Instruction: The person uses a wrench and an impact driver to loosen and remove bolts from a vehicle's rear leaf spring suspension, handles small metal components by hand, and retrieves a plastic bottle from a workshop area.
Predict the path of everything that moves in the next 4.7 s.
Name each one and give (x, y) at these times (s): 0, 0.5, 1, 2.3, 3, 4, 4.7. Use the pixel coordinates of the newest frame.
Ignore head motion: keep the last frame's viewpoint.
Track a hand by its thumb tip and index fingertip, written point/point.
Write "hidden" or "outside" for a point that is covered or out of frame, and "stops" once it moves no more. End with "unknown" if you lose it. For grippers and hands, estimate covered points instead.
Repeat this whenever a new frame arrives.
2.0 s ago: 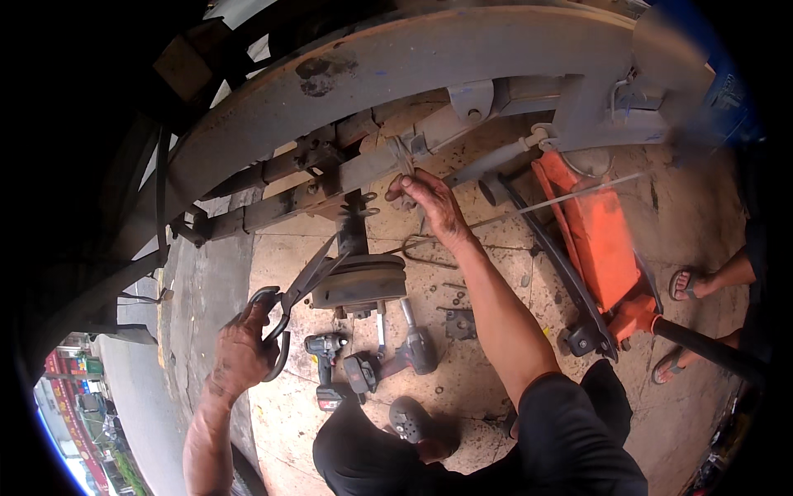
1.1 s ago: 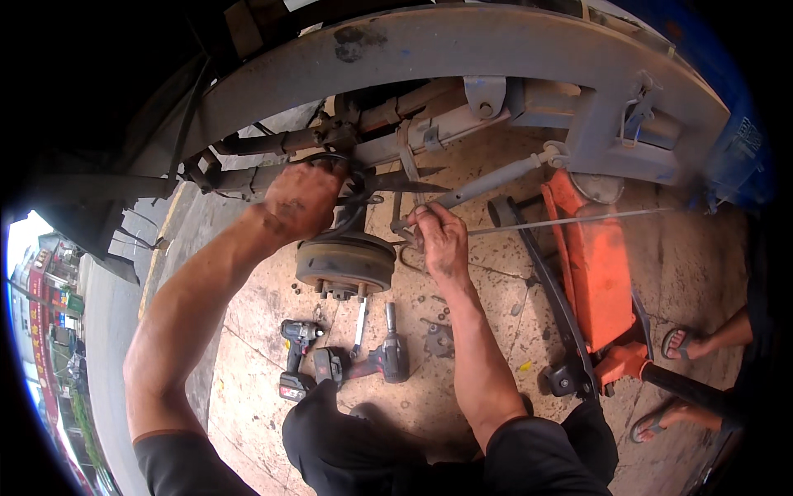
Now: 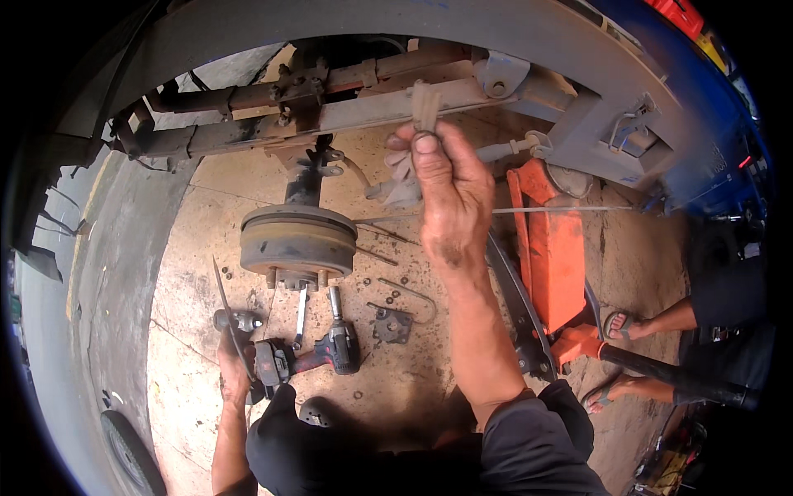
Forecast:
large black-handled scissors: (233, 325) (272, 345) (323, 394) (337, 387) stops
dirty cloth strap: (415, 143) (502, 113) (645, 295) (466, 350) stops
grey shock absorber: (496, 151) (496, 151) (496, 151) (499, 181) (420, 158) (416, 150) (420, 149)
left hand: (249, 345)/(240, 327) (285, 368)/(278, 352) (314, 419)/(316, 394) (336, 419)/(327, 384) (342, 408)/(328, 382) (340, 411)/(327, 383) (339, 405)/(325, 381)

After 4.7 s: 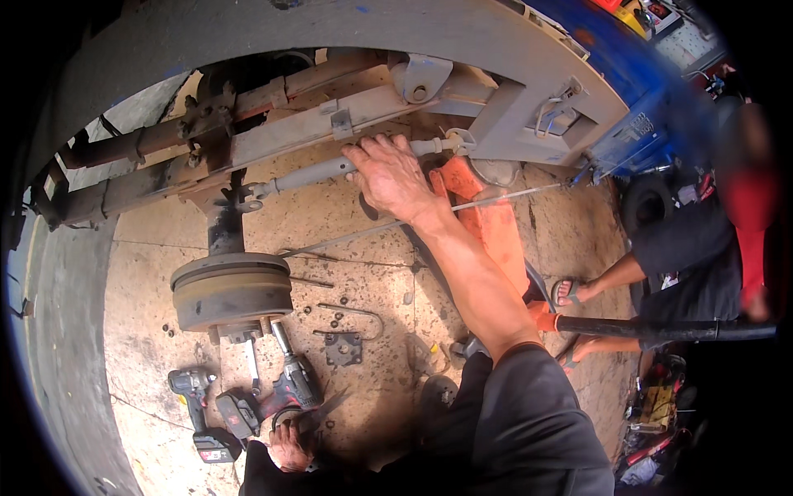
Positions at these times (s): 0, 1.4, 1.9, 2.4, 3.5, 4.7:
grey shock absorber: (341, 166) (379, 190) (391, 199) stops
dark deep impact socket: hidden hidden hidden hidden (241, 435) (224, 434)
left hand: (314, 438)/(293, 418) (312, 436)/(300, 424) (326, 431)/(318, 422) (251, 415)/(242, 409) (202, 412)/(182, 399) (230, 436)/(224, 434)
right hand: (353, 175)/(349, 151) (386, 200)/(373, 180) (305, 208)/(302, 184) (176, 202)/(178, 138) (177, 190)/(183, 131) (133, 205)/(148, 148)

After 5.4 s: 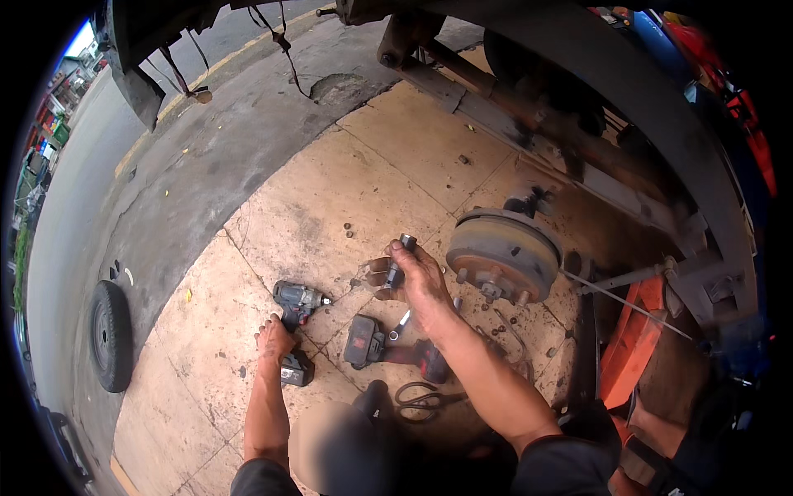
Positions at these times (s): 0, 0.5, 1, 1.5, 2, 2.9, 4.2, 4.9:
blue-grey cordless impact driver: (294, 315) (268, 326) (310, 335) (328, 349) (302, 343) (307, 156) (305, 160) (300, 159)
dark deep impact socket: (401, 257) (404, 284) (367, 263) (365, 256) (349, 246) (378, 66) stops
left hand: (293, 333)/(276, 319) (291, 346)/(273, 330) (341, 353)/(338, 332) (339, 357)/(333, 329) (334, 353)/(329, 341) (331, 180)/(327, 154) (315, 176)/(314, 118) (323, 185)/(331, 161)
right hand: (394, 241)/(385, 250) (394, 261)/(387, 271) (382, 226)/(370, 243) (355, 241)/(349, 257) (325, 244)/(325, 255) (367, 73)/(341, 77) (404, 84)/(401, 39) (399, 85)/(403, 38)

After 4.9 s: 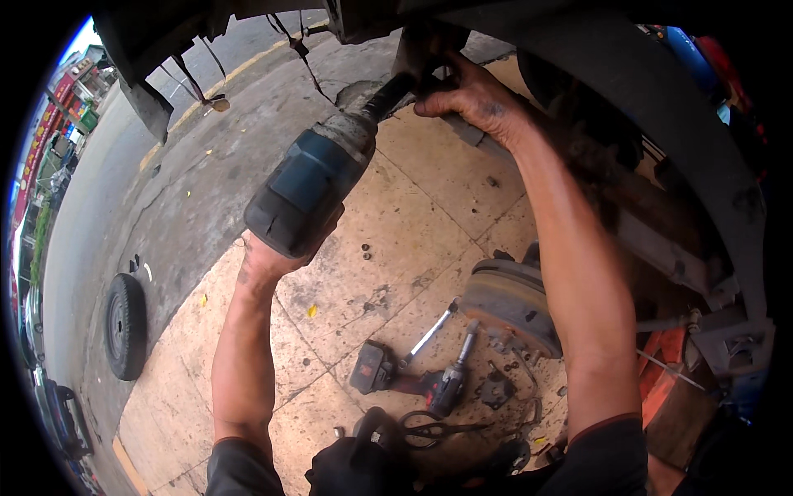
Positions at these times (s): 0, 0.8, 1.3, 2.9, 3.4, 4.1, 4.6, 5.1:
blue-grey cordless impact driver: (310, 188) (308, 190) (307, 196) (296, 378) (298, 393) (294, 410) stops
dark deep impact socket: (390, 94) (386, 95) (383, 98) (328, 343) (331, 360) (334, 330) (337, 306) (375, 306)
left hand: (331, 221)/(339, 196) (339, 219)/(339, 195) (341, 214)/(341, 185) (315, 387)/(314, 372) (310, 406)/(311, 387) (302, 422)/(295, 420) (305, 418)/(300, 411) (306, 414)/(295, 404)
right hand: (418, 111)/(425, 54) (418, 108)/(431, 49) (416, 111)/(427, 49) (431, 93)/(430, 66) (428, 96)/(425, 70) (322, 353)/(323, 346) (329, 302)/(337, 291) (372, 310)/(378, 295)

